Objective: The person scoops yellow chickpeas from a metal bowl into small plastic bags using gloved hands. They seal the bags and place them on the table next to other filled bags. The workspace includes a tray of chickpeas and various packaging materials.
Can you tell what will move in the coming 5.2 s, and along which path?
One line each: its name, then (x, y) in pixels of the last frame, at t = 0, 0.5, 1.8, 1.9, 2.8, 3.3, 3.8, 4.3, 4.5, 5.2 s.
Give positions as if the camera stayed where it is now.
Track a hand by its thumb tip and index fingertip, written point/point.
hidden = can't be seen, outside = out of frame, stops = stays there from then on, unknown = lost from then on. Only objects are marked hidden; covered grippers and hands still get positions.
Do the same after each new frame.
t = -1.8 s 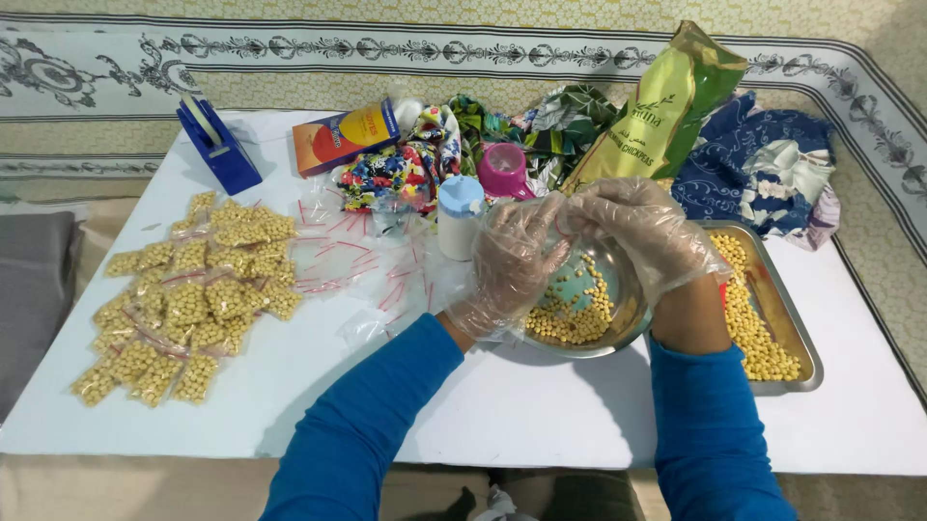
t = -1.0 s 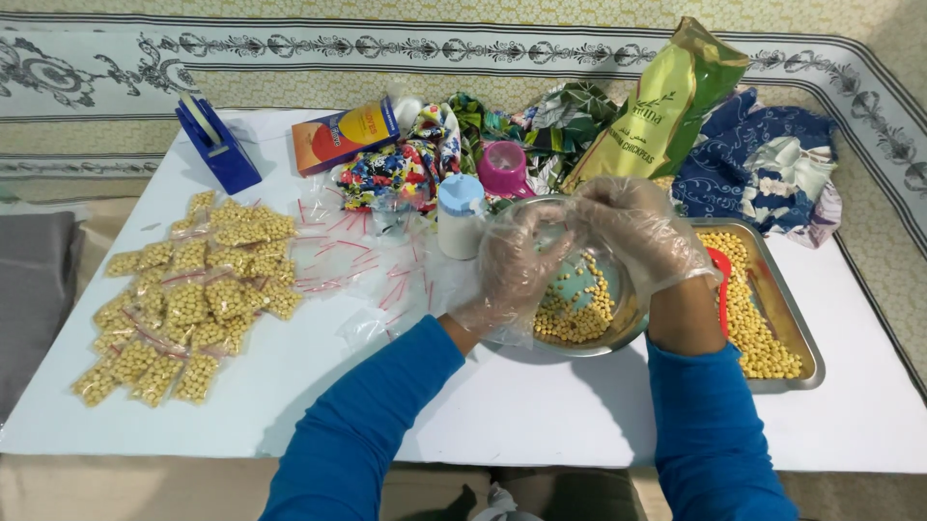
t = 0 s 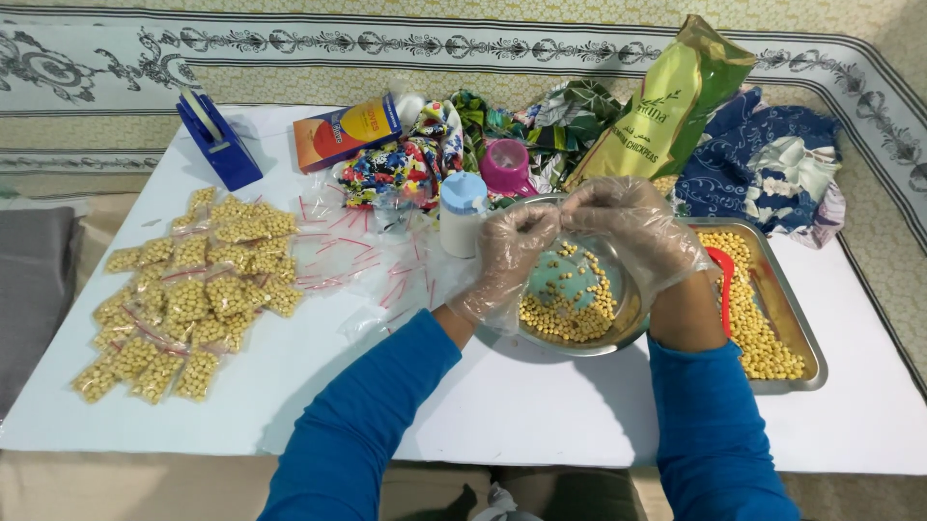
left hand: (561, 219)/(560, 211) (558, 207)/(560, 214) (560, 207)/(560, 211) (561, 210)/(558, 213) (557, 219)/(553, 217) (566, 231)/(559, 230) (572, 251)/(564, 204) (562, 238)/(558, 222) (563, 219)/(549, 205) (577, 231)/(564, 217)
right hand: (556, 223)/(552, 217) (534, 239)/(539, 217) (532, 245)/(545, 216) (534, 234)/(546, 214) (531, 238)/(524, 221) (555, 232)/(546, 216) (569, 232)/(568, 212) (542, 229)/(556, 207) (562, 225)/(567, 220) (567, 320)/(557, 305)

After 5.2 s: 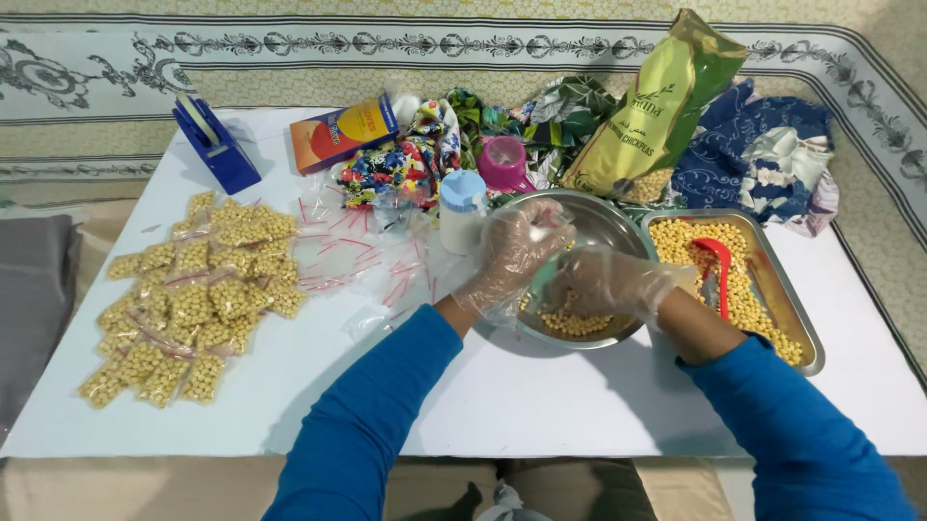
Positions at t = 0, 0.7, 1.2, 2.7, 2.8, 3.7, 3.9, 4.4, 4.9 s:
small clear zip bag with red seal: (545, 229) (546, 227) (544, 223) (545, 225) (544, 226) (524, 214) (525, 214) (529, 220) (539, 229)
left hand: (573, 227)/(560, 214) (584, 239)/(570, 208) (580, 233)/(566, 196) (577, 231)/(564, 211) (572, 226)/(559, 211) (546, 199)/(535, 177) (547, 203)/(532, 176) (564, 223)/(547, 183) (577, 237)/(564, 204)
right hand: (565, 316)/(555, 302) (554, 314)/(547, 302) (599, 245)/(583, 232) (568, 212)/(563, 197) (577, 209)/(571, 195) (583, 325)/(546, 310) (543, 332)/(542, 305) (574, 285)/(559, 282) (557, 220)/(548, 210)

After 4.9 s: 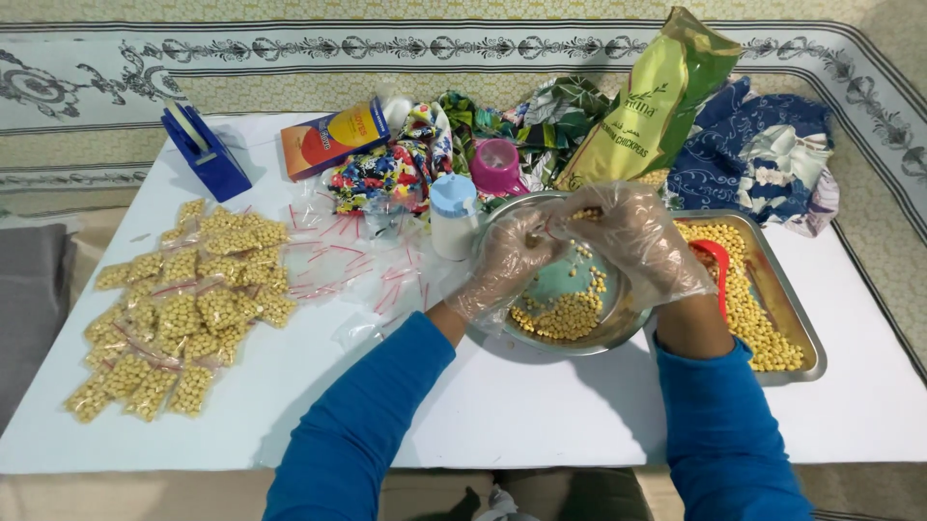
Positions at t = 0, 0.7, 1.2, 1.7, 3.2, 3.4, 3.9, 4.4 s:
left hand: (576, 242)/(563, 209) (573, 240)/(559, 216) (554, 218)/(541, 187) (529, 197)/(522, 166) (570, 231)/(555, 202) (572, 238)/(560, 208) (583, 253)/(564, 218) (583, 257)/(567, 226)
right hand: (555, 227)/(546, 216) (551, 227)/(535, 205) (567, 218)/(554, 207) (532, 298)/(526, 260) (574, 238)/(570, 233) (579, 223)/(578, 213) (567, 233)/(557, 217) (572, 223)/(553, 215)

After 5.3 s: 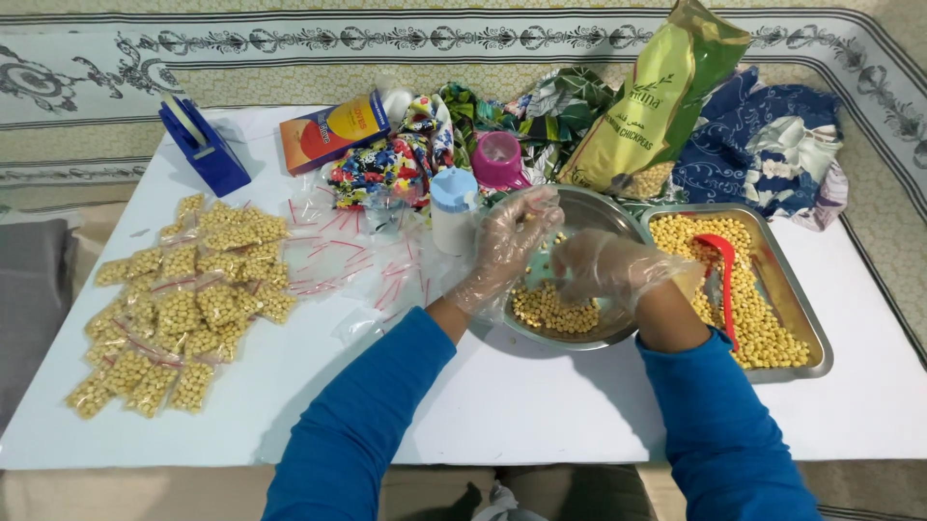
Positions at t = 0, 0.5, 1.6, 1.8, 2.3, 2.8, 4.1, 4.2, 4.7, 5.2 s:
small clear zip bag with red seal: (535, 221) (533, 220) (540, 225) (542, 230) (544, 232) (550, 231) (553, 226) stops
left hand: (564, 212)/(553, 187) (538, 193)/(534, 170) (573, 244)/(566, 196) (582, 247)/(569, 204) (588, 248)/(567, 209) (574, 248)/(565, 191) (549, 204)/(550, 203) (549, 199)/(551, 197) (550, 197)/(553, 193) (542, 198)/(542, 192)
right hand: (559, 280)/(565, 270) (537, 299)/(535, 282) (596, 229)/(579, 225) (572, 215)/(565, 208) (551, 219)/(547, 201) (565, 229)/(556, 224) (577, 215)/(557, 200) (580, 210)/(561, 194) (571, 204)/(565, 199) (556, 196)/(555, 192)

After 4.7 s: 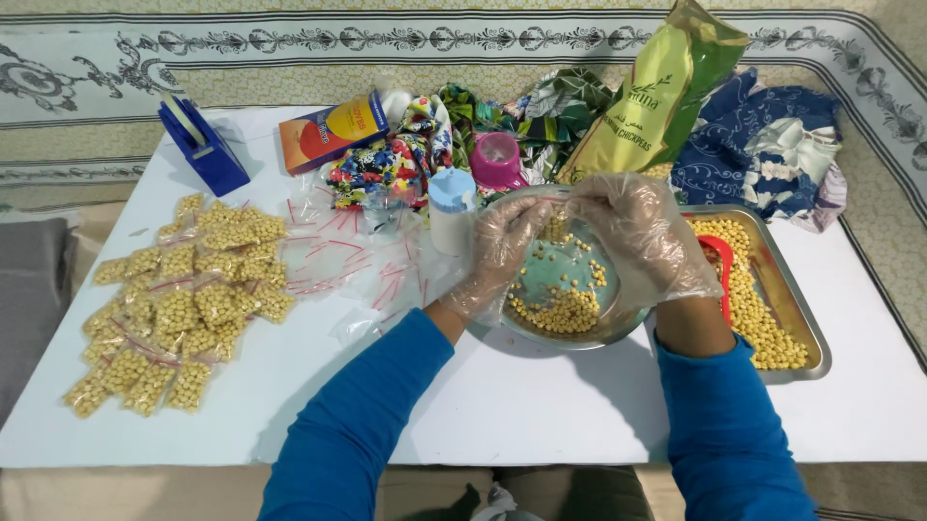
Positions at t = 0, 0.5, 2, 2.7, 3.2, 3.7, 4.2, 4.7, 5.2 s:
small clear zip bag with red seal: (555, 226) (554, 222) (206, 321) (174, 307) (198, 286) hidden hidden hidden hidden
small clear zip bag with red seal: hidden hidden hidden hidden hidden (373, 235) (371, 243) (361, 245) (409, 263)
left hand: (552, 197)/(555, 194) (544, 198)/(544, 192) (179, 306)/(192, 310) (152, 290)/(156, 291) (136, 284)/(124, 268) (351, 243)/(347, 244) (358, 243)/(353, 254) (353, 247)/(347, 228) (404, 265)/(403, 253)
right hand: (574, 205)/(567, 199) (558, 196)/(557, 193) (218, 297)/(219, 296) (155, 301)/(163, 274) (192, 274)/(200, 235) (389, 227)/(382, 206) (369, 259)/(365, 237) (345, 243)/(364, 218) (405, 257)/(399, 240)

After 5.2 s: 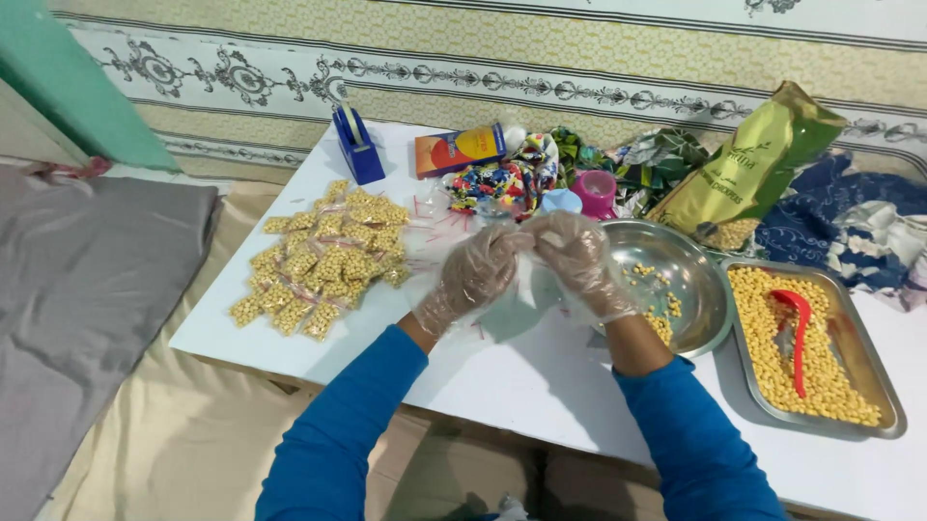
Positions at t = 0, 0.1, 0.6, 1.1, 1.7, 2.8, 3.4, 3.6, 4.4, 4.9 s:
small clear zip bag with red seal: (524, 250) (546, 251) (630, 244) (629, 253) (633, 253) (650, 252) (644, 258) (640, 261) (632, 266) (612, 246)
left hand: (519, 251)/(521, 241) (532, 252)/(542, 238) (645, 260)/(638, 220) (627, 272)/(632, 223) (636, 268)/(626, 220) (665, 288)/(655, 210) (643, 290)/(653, 232) (651, 288)/(651, 246) (654, 289)/(653, 249) (647, 243)/(633, 227)
right hand: (522, 245)/(522, 229) (547, 248)/(551, 232) (621, 240)/(625, 243) (619, 248)/(620, 254) (646, 234)/(640, 229) (653, 251)/(653, 217) (637, 260)/(638, 217) (631, 266)/(634, 225) (633, 262)/(634, 227) (630, 258)/(629, 243)

